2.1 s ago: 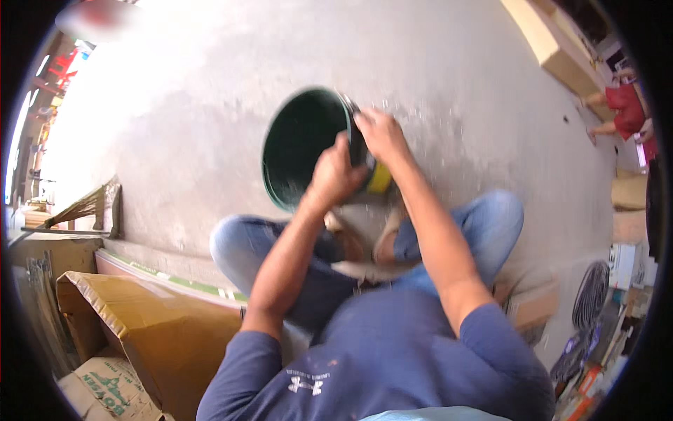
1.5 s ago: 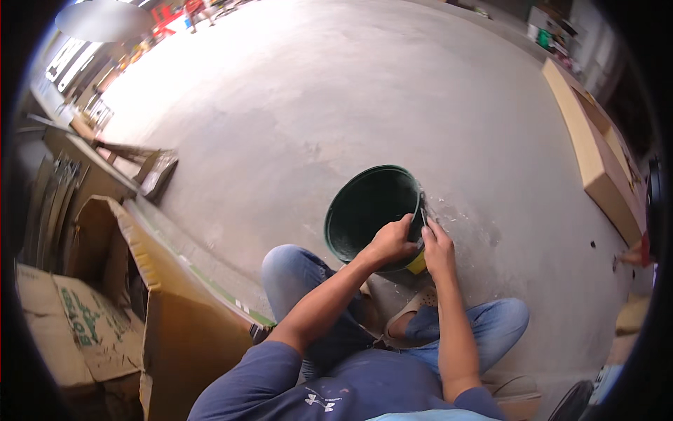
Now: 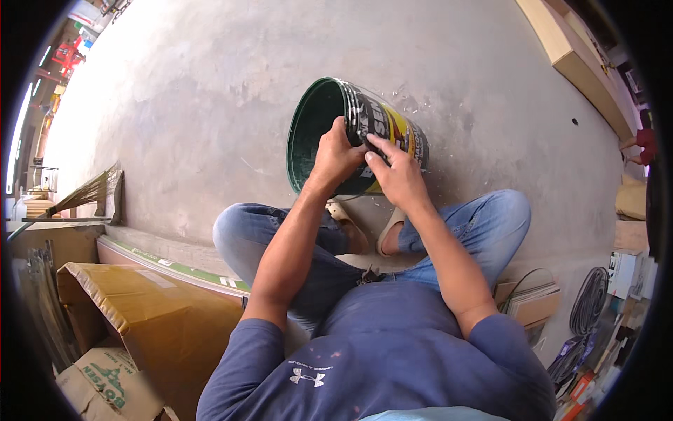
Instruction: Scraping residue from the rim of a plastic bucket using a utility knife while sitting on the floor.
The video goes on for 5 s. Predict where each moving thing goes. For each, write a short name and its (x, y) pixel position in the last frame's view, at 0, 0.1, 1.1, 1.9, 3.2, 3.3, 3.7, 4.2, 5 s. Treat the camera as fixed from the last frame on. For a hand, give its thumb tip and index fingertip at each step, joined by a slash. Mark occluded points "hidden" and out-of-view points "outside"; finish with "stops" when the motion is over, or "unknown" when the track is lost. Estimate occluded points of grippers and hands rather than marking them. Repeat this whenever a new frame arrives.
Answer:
green plastic paint bucket: (352, 128) (350, 128) (343, 132) (338, 134) (341, 129) (342, 129) (339, 130) (342, 132) (345, 128)
utility knife: (375, 149) (377, 138) (374, 122) (369, 145) (369, 149) (368, 143) (372, 149) (374, 145) (384, 145)
left hand: (371, 141)/(352, 129) (364, 142)/(345, 130) (367, 146)/(348, 126) (367, 142)/(345, 124) (369, 148)/(357, 129) (369, 146)/(356, 129) (365, 146)/(353, 125) (369, 146)/(354, 125) (377, 153)/(369, 133)
right hand: (372, 144)/(372, 128) (370, 141)/(369, 127) (368, 125)/(369, 114) (367, 149)/(367, 134) (369, 151)/(369, 133) (366, 146)/(365, 130) (372, 150)/(371, 135) (373, 148)/(373, 133) (380, 151)/(384, 129)

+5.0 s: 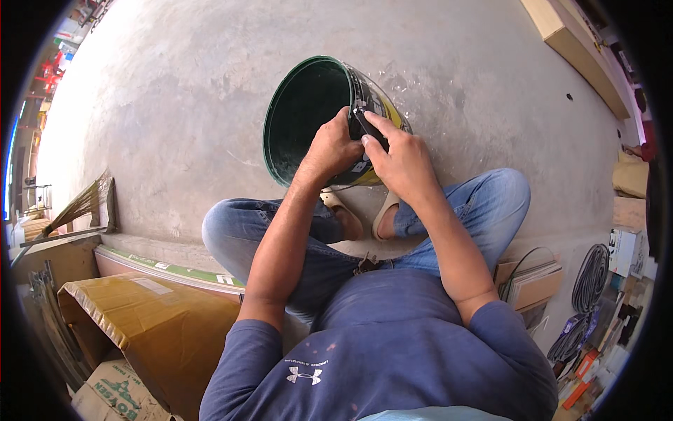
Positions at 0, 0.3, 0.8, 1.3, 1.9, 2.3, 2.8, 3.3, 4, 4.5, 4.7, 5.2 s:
utility knife: (371, 129) (367, 138) (363, 91) (367, 124) (355, 126) (354, 118) (368, 97) (353, 120) (358, 120) (369, 120) (365, 115) (360, 126)
left hand: (365, 138)/(355, 118) (368, 137)/(355, 114) (377, 136)/(362, 113) (352, 125)/(333, 106) (356, 125)/(340, 106) (354, 121)/(335, 107) (364, 131)/(346, 110) (357, 124)/(338, 105) (362, 126)/(344, 112) (363, 129)/(342, 108) (364, 130)/(346, 109) (359, 144)/(350, 123)
right hand: (367, 136)/(370, 113) (364, 147)/(366, 122) (363, 104)/(369, 87) (361, 130)/(367, 107) (351, 133)/(354, 113) (351, 127)/(353, 109) (367, 105)/(371, 95) (350, 128)/(354, 108) (356, 128)/(362, 112) (367, 128)/(371, 108) (363, 125)/(365, 102) (365, 143)/(360, 114)

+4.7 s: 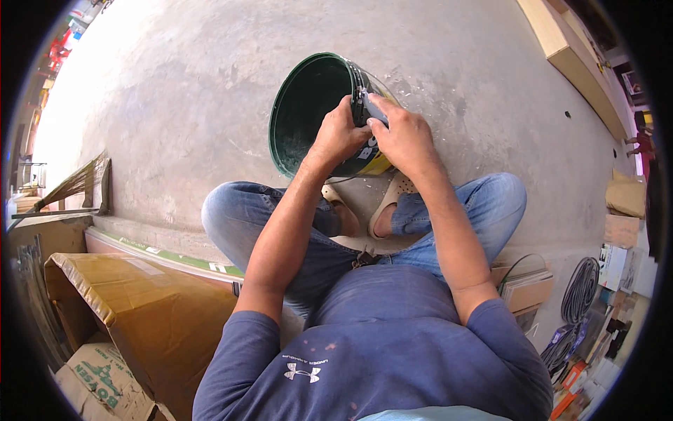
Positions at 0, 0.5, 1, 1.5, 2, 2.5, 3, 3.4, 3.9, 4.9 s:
utility knife: (375, 111) (369, 120) (377, 109) (374, 119) (372, 113) (388, 110) (385, 94) (383, 110) (382, 116) (382, 102)
left hand: (372, 125)/(356, 104) (366, 139)/(359, 118) (372, 133)/(360, 117) (368, 131)/(361, 113) (367, 129)/(356, 111) (368, 128)/(352, 97) (380, 132)/(365, 99) (372, 130)/(356, 98) (375, 129)/(357, 97) (369, 132)/(351, 100)
right hand: (373, 119)/(376, 98) (373, 137)/(371, 109) (375, 120)/(378, 97) (369, 133)/(370, 106) (369, 127)/(373, 102) (385, 120)/(388, 102) (383, 104)/(384, 85) (377, 115)/(380, 100) (379, 119)/(383, 103) (381, 109)/(379, 103)

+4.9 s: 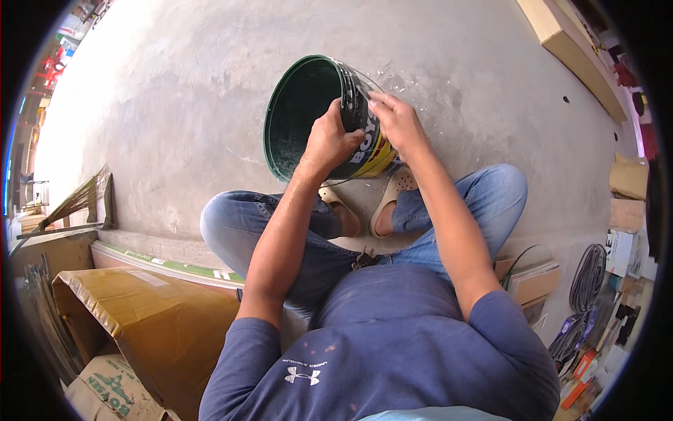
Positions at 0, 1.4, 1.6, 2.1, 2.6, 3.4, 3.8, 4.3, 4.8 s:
utility knife: (371, 100) (358, 116) (353, 114) (357, 102) (353, 100) (353, 93) (351, 92) (415, 83) (382, 99)
left hand: (360, 132)/(339, 101) (355, 120)/(335, 105) (352, 118)/(331, 107) (357, 115)/(334, 108) (363, 118)/(344, 103) (363, 118)/(344, 102) (374, 122)/(352, 103) (360, 125)/(353, 107) (362, 134)/(357, 119)
right hand: (370, 108)/(369, 101) (354, 120)/(357, 107) (351, 117)/(354, 106) (351, 110)/(357, 92) (351, 111)/(356, 96) (355, 104)/(357, 89) (365, 111)/(358, 93) (399, 91)/(400, 76) (380, 108)/(383, 87)

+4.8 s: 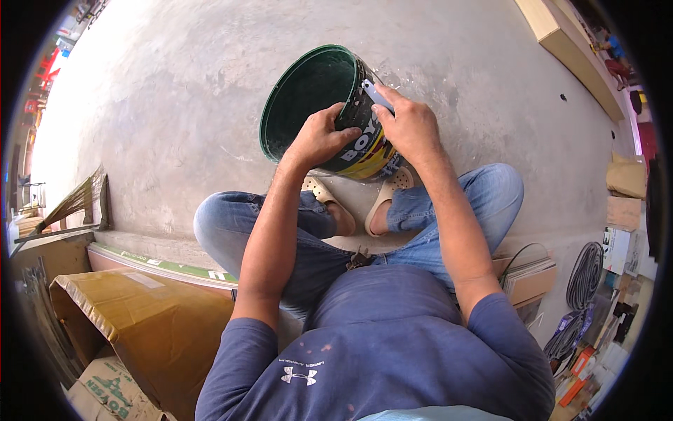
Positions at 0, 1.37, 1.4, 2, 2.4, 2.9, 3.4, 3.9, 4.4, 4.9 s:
green plastic paint bucket: (332, 111) (321, 113) (321, 113) (321, 123) (321, 126) (318, 125) (320, 134) (322, 129) (324, 129) (327, 123)
utility knife: (379, 98) (366, 100) (366, 99) (370, 105) (362, 111) (360, 100) (374, 107) (387, 114) (382, 107) (370, 120)
left hand: (358, 132)/(353, 118) (349, 120)/(331, 111) (349, 119)/(331, 110) (374, 124)/(365, 106) (378, 124)/(361, 103) (384, 120)/(359, 95) (398, 139)/(373, 106) (384, 139)/(372, 109) (382, 141)/(369, 116) (372, 130)/(363, 112)
right hand: (376, 106)/(380, 86) (367, 117)/(371, 95) (366, 112)/(370, 91) (372, 115)/(375, 96) (367, 122)/(368, 101) (369, 112)/(368, 93) (374, 126)/(368, 101) (388, 123)/(390, 101) (377, 117)/(380, 98) (373, 129)/(373, 115)

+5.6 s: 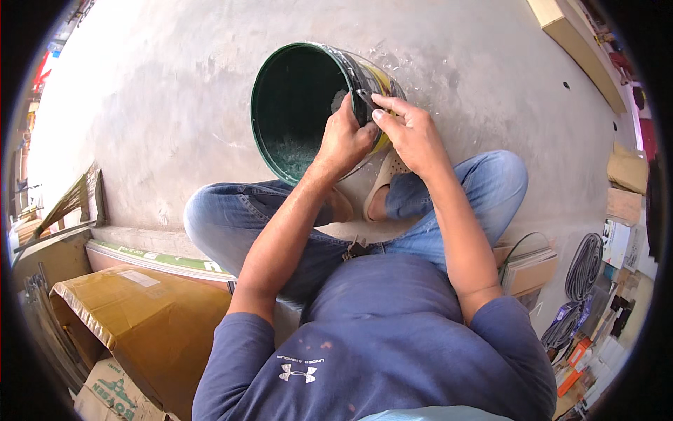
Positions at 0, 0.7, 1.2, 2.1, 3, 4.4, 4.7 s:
green plastic paint bucket: (322, 109) (322, 112) (322, 109) (328, 103) (328, 75) (327, 103) (327, 103)
utility knife: (371, 103) (376, 88) (377, 105) (373, 105) (381, 108) (354, 104) (351, 95)
left hand: (373, 123)/(365, 103) (372, 124)/(361, 100) (374, 126)/(364, 100) (368, 129)/(363, 108) (339, 113)/(333, 97) (348, 118)/(339, 97) (354, 115)/(345, 94)
right hand: (376, 109)/(375, 97) (374, 95)/(375, 83) (380, 107)/(379, 94) (375, 108)/(375, 97) (379, 111)/(374, 124) (350, 116)/(348, 97) (351, 105)/(348, 90)

